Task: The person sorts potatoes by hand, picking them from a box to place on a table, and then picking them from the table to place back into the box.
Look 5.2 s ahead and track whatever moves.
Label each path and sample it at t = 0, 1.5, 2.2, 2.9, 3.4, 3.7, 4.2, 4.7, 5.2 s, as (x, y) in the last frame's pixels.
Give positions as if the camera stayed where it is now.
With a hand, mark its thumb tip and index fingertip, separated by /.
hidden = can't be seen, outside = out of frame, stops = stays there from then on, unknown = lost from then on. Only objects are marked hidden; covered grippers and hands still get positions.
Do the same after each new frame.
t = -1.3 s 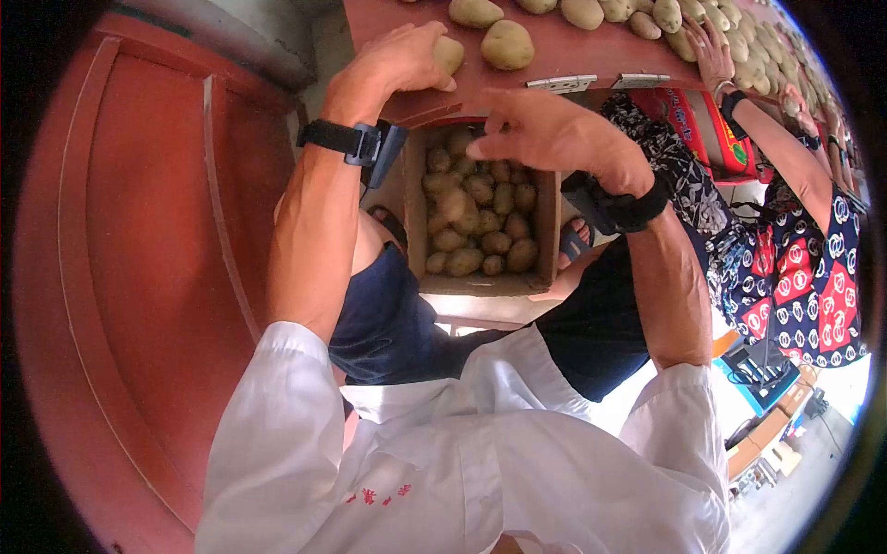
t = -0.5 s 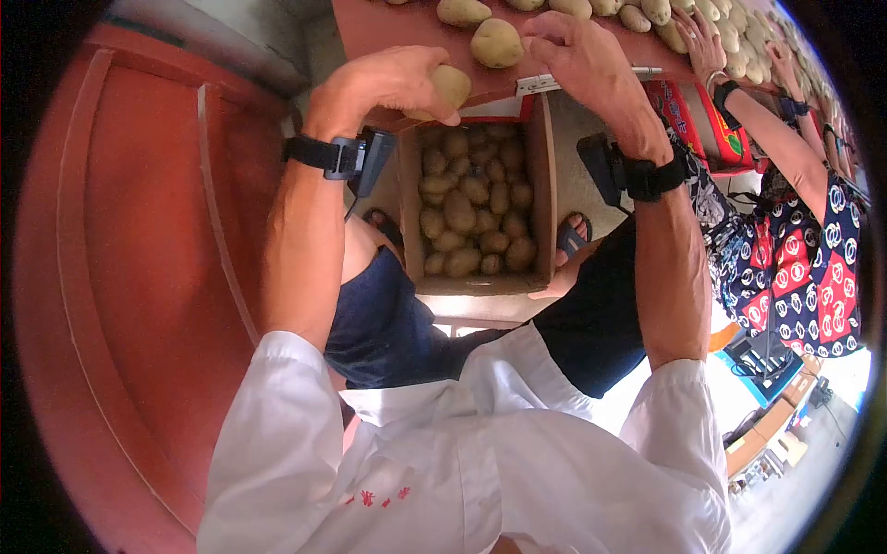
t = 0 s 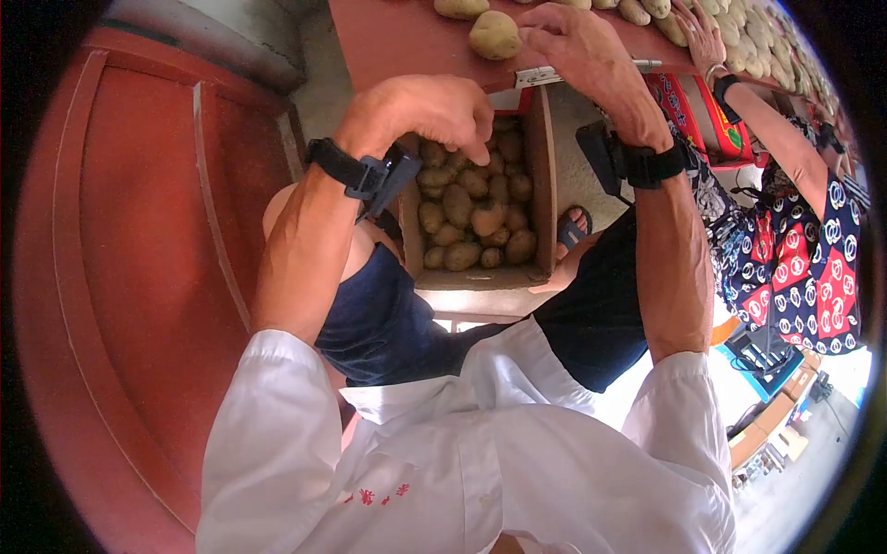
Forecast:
round yellow potato: (495, 36) (490, 24) (499, 154) hidden hidden hidden hidden hidden hidden
oblong pale potato: (460, 6) (460, 6) (460, 6) (465, 6) (476, 19) (484, 34) (515, 48) (521, 55) (503, 202)
left hand: (478, 160)/(472, 139) (454, 25)/(470, 25) (438, 9)/(434, 11) (481, 8)/outside (489, 12)/outside (501, 12)/(484, 29) (542, 14)/(520, 50) (523, 13)/(499, 46) (503, 20)/(486, 43)
right hand: (538, 33)/(538, 23) (480, 49)/(487, 25) (507, 86)/(496, 63) (531, 65)/(526, 58) (536, 58)/(534, 53) (544, 49)/(542, 49) (527, 49)/(530, 12) (543, 53)/(542, 50) (518, 159)/(498, 128)

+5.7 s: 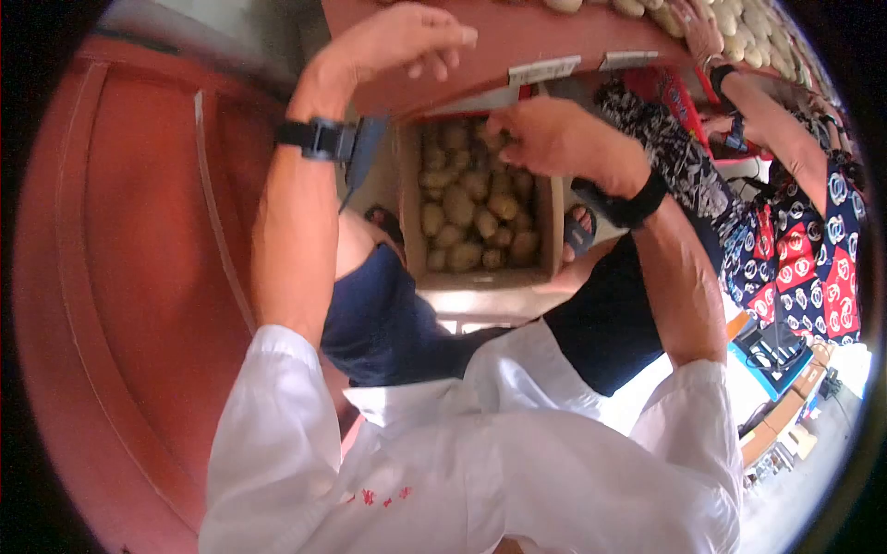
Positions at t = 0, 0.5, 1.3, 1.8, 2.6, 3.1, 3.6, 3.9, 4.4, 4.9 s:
small oval potato: outside outside outside outside outside (395, 19) (403, 37) (402, 36) (407, 36) (419, 54)
large yellow potato: outside outside outside outside outside (446, 40) (443, 54) stops
blemished brownish potato: outside outside outside outside hidden hidden outside (493, 6) (506, 17) outside
left hand: (471, 39)/(462, 58) (454, 19)/(444, 36) outside outside outside (382, 19)/outside (389, 33)/(392, 6) (397, 31)/(399, 7) (406, 29)/(399, 10) (421, 41)/(407, 33)
right hand: (513, 155)/(498, 128) (512, 148)/(502, 119) (500, 67)/(495, 53) (491, 6)/outside outside (424, 19)/outside (478, 20)/outside (495, 43)/outside (508, 64)/(505, 16) (511, 8)/outside

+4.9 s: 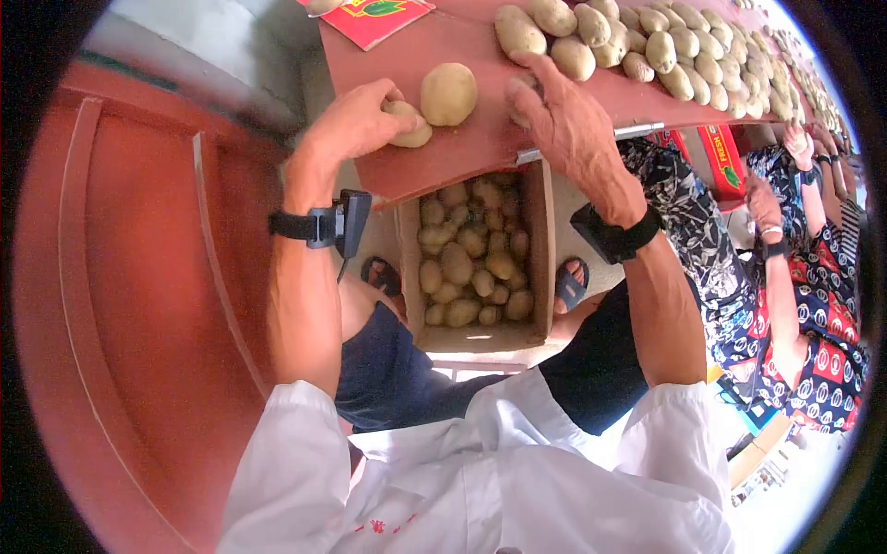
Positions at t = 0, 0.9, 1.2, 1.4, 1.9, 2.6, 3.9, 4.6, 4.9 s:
small oval potato: (407, 125) (392, 154) (382, 167) (384, 167) (406, 197) (463, 299) stops
large yellow potato: (448, 94) (448, 94) (448, 94) (448, 94) (448, 94) (448, 94) (439, 106) (450, 135) (444, 141)
blemished brownish potato: (521, 100) (431, 297) (392, 385) (392, 385) (392, 385) (392, 385) hidden hidden hidden
long pear-shaped potato: (518, 33) (518, 33) (518, 33) (518, 33) (518, 33) (518, 33) (518, 33) (518, 33) (480, 57)
oval tan potato: (552, 14) (552, 14) (552, 14) (552, 14) (552, 14) (552, 14) (552, 14) (527, 31) (519, 35)
left hand: (409, 122)/(393, 106) (388, 178)/(375, 166) (382, 210)/(366, 203) (384, 199)/(365, 191) (398, 251)/(394, 232) (420, 267)/(412, 255) (439, 139)/(417, 97) (431, 160)/(420, 119) (426, 170)/(413, 124)
right hand: (516, 92)/(523, 70) (482, 245)/(471, 204) (442, 332)/(423, 296) (447, 299)/(432, 262) (446, 278)/(440, 256) (455, 228)/(448, 207) (519, 108)/(525, 92) (506, 28)/(517, 12) (495, 62)/(493, 31)

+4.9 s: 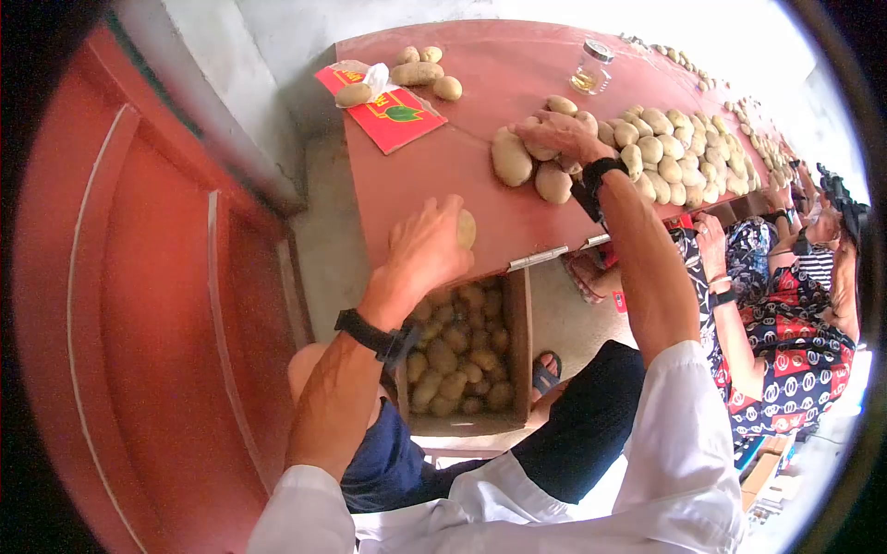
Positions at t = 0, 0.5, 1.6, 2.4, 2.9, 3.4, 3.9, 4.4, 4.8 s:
large yellow potato: (462, 230) (462, 230) (451, 222) (439, 220) stops
long pear-shaped potato: (510, 157) (479, 178) stops
oval tan potato: (539, 141) (516, 156) (523, 160) stops
round tan potato: (553, 183) (534, 208) (526, 198) stops
long tan potato: hidden hidden (576, 212) (562, 205) (531, 208) (538, 217) (536, 221) (511, 264) (478, 402)
large tan potato: (593, 162) (593, 162) (600, 176) (598, 182) (570, 177) (596, 181) (602, 184) (603, 227) (591, 239)
left hand: (460, 252)/(453, 208) (463, 257)/(457, 195) (452, 251)/(448, 200) (521, 242)/(509, 185) (554, 253)/(545, 200) (569, 252)/(575, 200) (560, 253)/(579, 203) (525, 297)/(547, 267) (494, 380)/(502, 359)
right hand: (520, 164)/(518, 135) (496, 159)/(516, 136) (611, 177)/(603, 173) (621, 169)/(586, 155) (607, 163)/(562, 155) (627, 165)/(590, 150) (640, 161)/(601, 146) (634, 177)/(611, 177) (626, 184)/(600, 183)

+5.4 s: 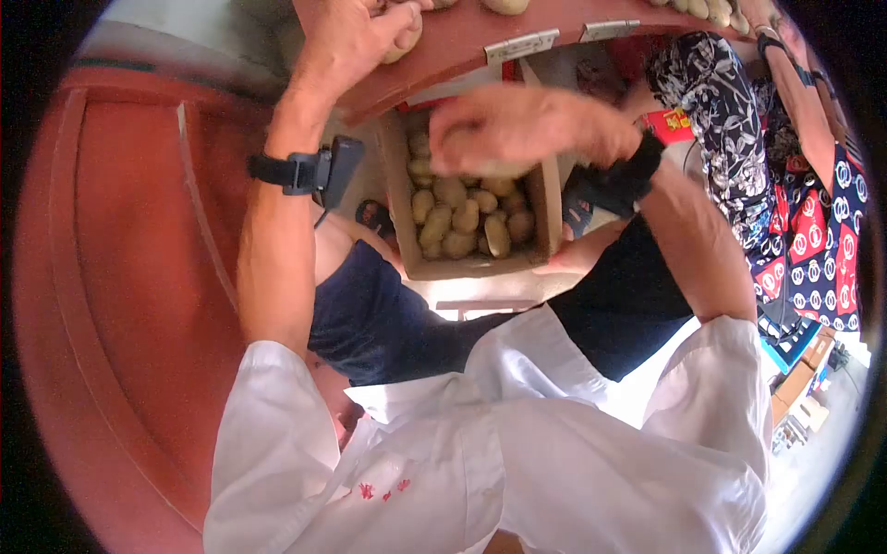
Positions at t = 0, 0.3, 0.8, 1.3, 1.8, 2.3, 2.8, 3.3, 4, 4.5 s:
large yellow potato: (402, 35) (402, 35) (396, 31) (395, 20) (400, 21) (404, 27) (479, 128) (501, 196) stops
round tan potato: (506, 4) (506, 4) outside outside (464, 74) hidden hidden hidden hidden hidden
large tan potato: (478, 152) (460, 247) stops
left hand: (415, 9)/(421, 14) (378, 2)/outside (388, 6)/outside (405, 32)/outside (397, 30)/(383, 27) (390, 27)/(382, 24) (460, 165)/(475, 109) (496, 181)/(502, 141) (496, 118)/(496, 98) outside
right hand: (445, 169)/(448, 163) (443, 218)/(436, 189) outside outside (437, 96)/(413, 62) (422, 92)/(407, 73) (424, 14)/(419, 15) (428, 1)/(428, 5) outside outside

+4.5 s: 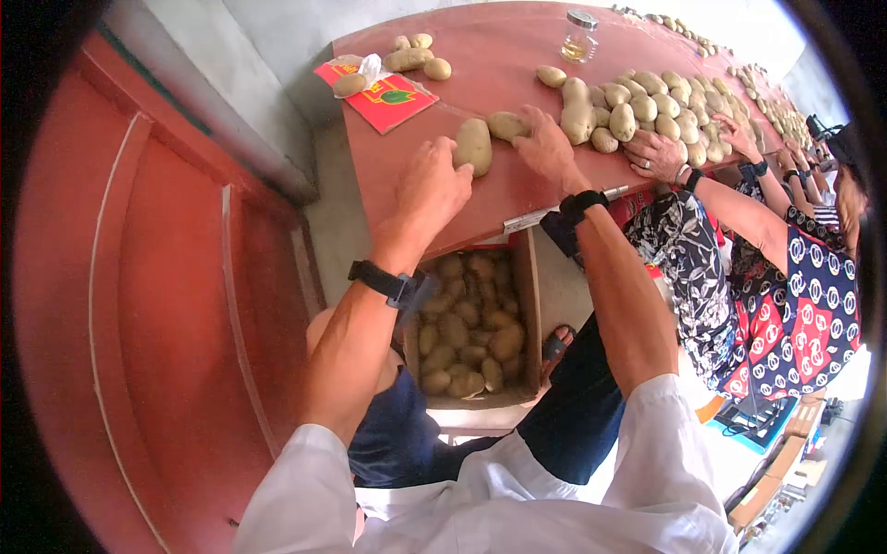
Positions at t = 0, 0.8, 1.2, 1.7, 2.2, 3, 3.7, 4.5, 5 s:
long pear-shaped potato: (473, 145) (451, 149) (454, 150) (457, 151) (430, 172) (437, 163) (439, 161) (434, 163) (435, 172)
oval tan potato: (509, 126) (494, 162) (462, 196) (462, 196) (462, 196) (462, 196) (462, 196) (465, 197) (471, 205)
plump pale potato: (578, 120) (578, 120) (575, 116) (529, 128) (492, 167) (507, 166) (464, 299) stops
left hand: (466, 165)/(451, 148) (459, 171)/(440, 140) (458, 173)/(443, 146) (459, 175)/(442, 147) (434, 204)/(412, 165) (429, 199)/(418, 173) (430, 200)/(417, 171) (437, 206)/(415, 172) (432, 209)/(416, 181)
right hand: (517, 135)/(523, 107) (500, 167)/(504, 147) (558, 128)/(587, 106) (524, 147)/(541, 110) (497, 189)/(501, 141) (500, 192)/(499, 153) (480, 235)/(474, 222) (468, 204)/(462, 172) (475, 218)/(469, 192)

